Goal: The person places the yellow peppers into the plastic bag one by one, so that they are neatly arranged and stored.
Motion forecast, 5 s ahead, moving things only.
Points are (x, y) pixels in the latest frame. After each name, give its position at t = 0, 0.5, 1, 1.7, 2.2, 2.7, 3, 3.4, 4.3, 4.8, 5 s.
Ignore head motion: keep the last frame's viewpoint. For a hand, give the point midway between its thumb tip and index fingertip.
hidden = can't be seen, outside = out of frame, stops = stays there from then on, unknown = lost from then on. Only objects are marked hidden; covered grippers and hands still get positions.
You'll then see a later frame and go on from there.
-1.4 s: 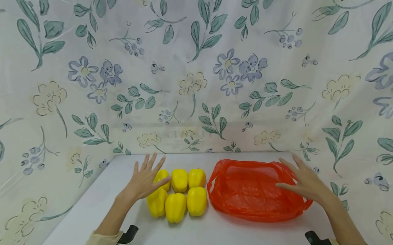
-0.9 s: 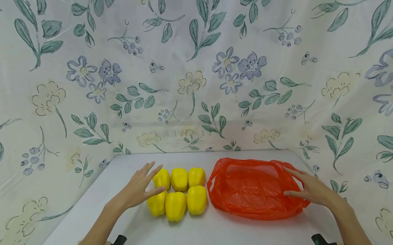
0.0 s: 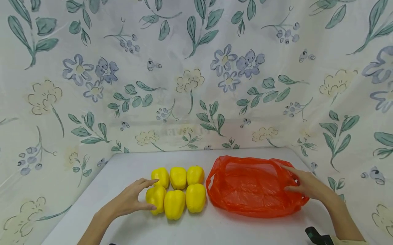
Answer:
yellow bell pepper: (156, 199) (156, 199) (156, 198) (156, 198) (156, 198) (154, 196) (153, 192) (158, 182) (194, 174) (213, 172) (223, 170)
left hand: (153, 195) (152, 199) (151, 198) (152, 198) (152, 198) (149, 196) (149, 192) (154, 182) (190, 175) (210, 173) (219, 171)

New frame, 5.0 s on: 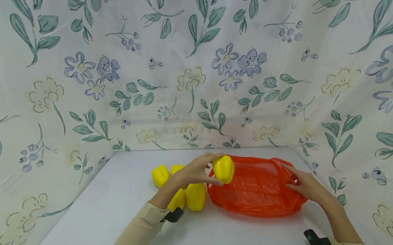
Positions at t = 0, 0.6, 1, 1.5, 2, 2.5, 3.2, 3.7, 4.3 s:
yellow bell pepper: (223, 169) (245, 171) (252, 173) (258, 177) (262, 177) (263, 174) (269, 175) stops
left hand: (220, 170) (243, 172) (250, 173) (257, 177) (261, 177) (262, 174) (269, 175) stops

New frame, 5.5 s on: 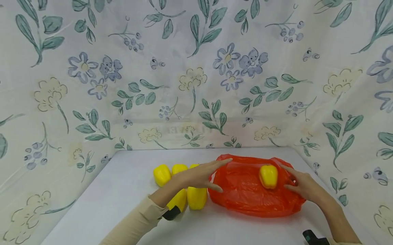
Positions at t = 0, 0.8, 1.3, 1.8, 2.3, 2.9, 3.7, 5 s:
yellow bell pepper: (177, 201) (177, 201) (177, 201) (176, 201) (176, 201) (175, 198) (196, 172) (247, 170)
left hand: (224, 176) (178, 186) (174, 194) (173, 200) (173, 200) (172, 197) (192, 173) (246, 171)

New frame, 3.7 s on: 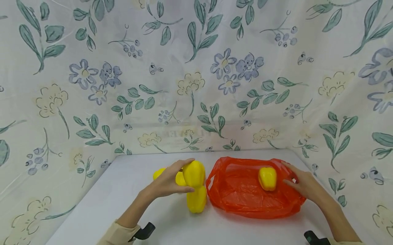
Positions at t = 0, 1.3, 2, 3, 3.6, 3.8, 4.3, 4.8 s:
yellow bell pepper: (194, 174) (245, 172) (250, 170) (250, 174) stops
left hand: (191, 175) (244, 173) (249, 171) (249, 174) (250, 177) (250, 176) (251, 175) (233, 173)

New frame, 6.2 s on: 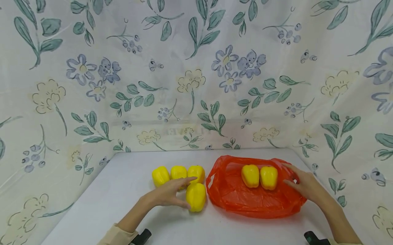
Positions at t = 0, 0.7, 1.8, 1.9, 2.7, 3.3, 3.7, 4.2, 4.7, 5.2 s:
yellow bell pepper: (196, 197) (197, 198) (196, 198) (196, 199) (194, 189) (205, 176) (214, 168) (228, 165) (233, 169) (233, 170)
left hand: (190, 193) (192, 196) (192, 197) (192, 197) (189, 188) (200, 175) (210, 167) (224, 164) (230, 168) (230, 169)

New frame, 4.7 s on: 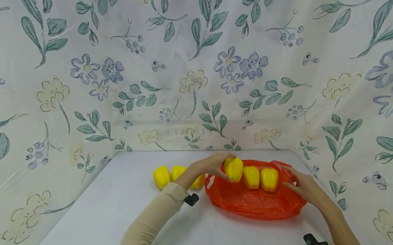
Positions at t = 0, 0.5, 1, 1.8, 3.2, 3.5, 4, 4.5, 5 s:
left hand: (230, 169) (230, 170) (231, 175) (231, 175) (219, 168) (202, 166) (172, 165) (164, 169) (163, 173)

